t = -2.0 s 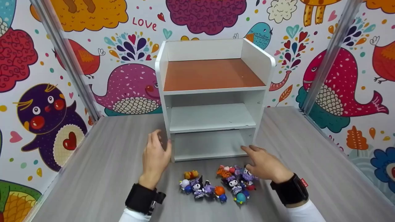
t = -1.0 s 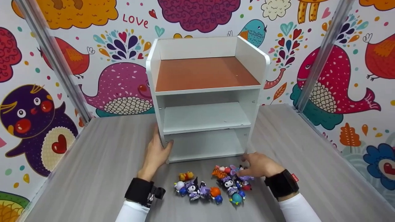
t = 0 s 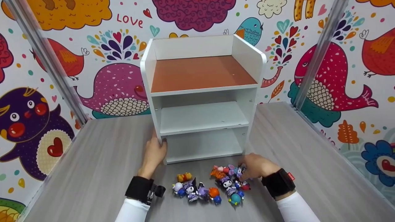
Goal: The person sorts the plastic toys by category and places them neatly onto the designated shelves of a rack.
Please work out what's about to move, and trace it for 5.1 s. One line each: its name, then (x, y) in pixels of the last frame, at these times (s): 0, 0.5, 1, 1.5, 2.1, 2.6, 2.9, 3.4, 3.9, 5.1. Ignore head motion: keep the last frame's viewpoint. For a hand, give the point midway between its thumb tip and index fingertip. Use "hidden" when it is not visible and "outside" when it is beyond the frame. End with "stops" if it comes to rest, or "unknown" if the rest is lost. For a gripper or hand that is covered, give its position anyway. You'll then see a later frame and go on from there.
purple bunny-eared Kuromi figure: (240, 171) (240, 171) (240, 170) (240, 165) (238, 164) (237, 161) (237, 159) (236, 154) (235, 155) (235, 140)
right hand: (240, 177) (239, 178) (239, 177) (238, 171) (235, 167) (234, 167) (235, 166) (235, 156) (234, 161) (234, 146)

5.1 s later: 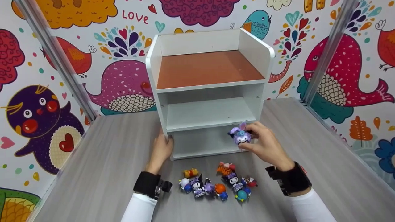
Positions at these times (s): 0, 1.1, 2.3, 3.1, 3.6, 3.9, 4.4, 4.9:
purple bunny-eared Kuromi figure: (241, 136) (249, 66) (247, 64) stops
right hand: (240, 142) (247, 67) (247, 63) (251, 65) (260, 92) (252, 117) (236, 140) (230, 178)

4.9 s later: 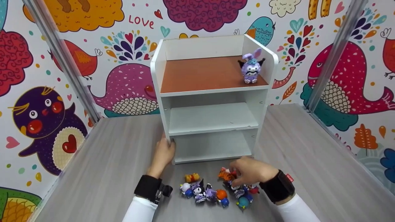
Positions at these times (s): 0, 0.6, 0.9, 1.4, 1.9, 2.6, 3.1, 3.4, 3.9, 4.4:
black-eared Kuromi figure with striped bow: (236, 187) hidden hidden hidden (235, 180) (228, 165) (227, 161) (227, 158) (229, 146) (234, 102)
right hand: (232, 184) (233, 190) (233, 192) (233, 190) (231, 184) (225, 173) (219, 167) (221, 162) (222, 150) (231, 105)

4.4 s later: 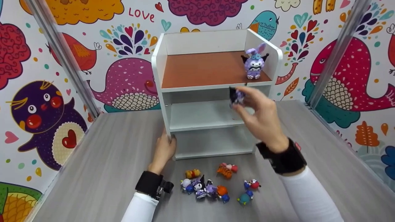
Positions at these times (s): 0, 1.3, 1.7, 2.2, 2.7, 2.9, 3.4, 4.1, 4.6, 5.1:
black-eared Kuromi figure with striped bow: (237, 98) (226, 69) stops
right hand: (234, 101) (222, 70) (221, 69) (221, 69) (220, 69) (222, 69) (226, 74) (227, 116) (214, 151) (207, 185)

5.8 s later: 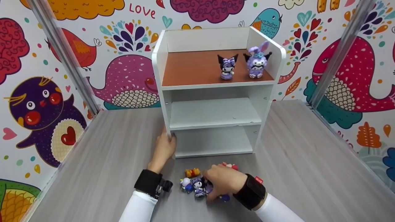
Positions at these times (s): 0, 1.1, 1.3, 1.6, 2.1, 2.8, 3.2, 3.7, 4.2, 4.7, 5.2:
small purple-eared Kuromi figure: (209, 187) (214, 165) (215, 160) (214, 157) (212, 152) (216, 131) (216, 82) (208, 74) stops
right hand: (208, 195) (210, 171) (211, 167) (211, 163) (210, 155) (217, 135) (217, 89) (207, 78) (207, 76) stops

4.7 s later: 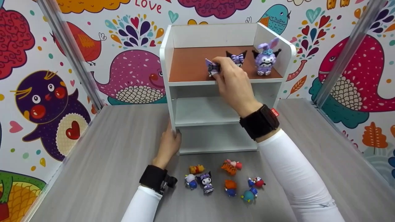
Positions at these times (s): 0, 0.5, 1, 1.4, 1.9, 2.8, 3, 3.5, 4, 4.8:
black-hooded Kuromi figure in purple dress: (206, 183) (206, 183) (206, 183) (206, 183) (206, 183) (206, 183) (206, 183) (206, 183) (205, 181) (211, 168)
right hand: (213, 71) (213, 72) (213, 70) (219, 69) (229, 92) (212, 151) (206, 165) (206, 185) (206, 187) (210, 175)

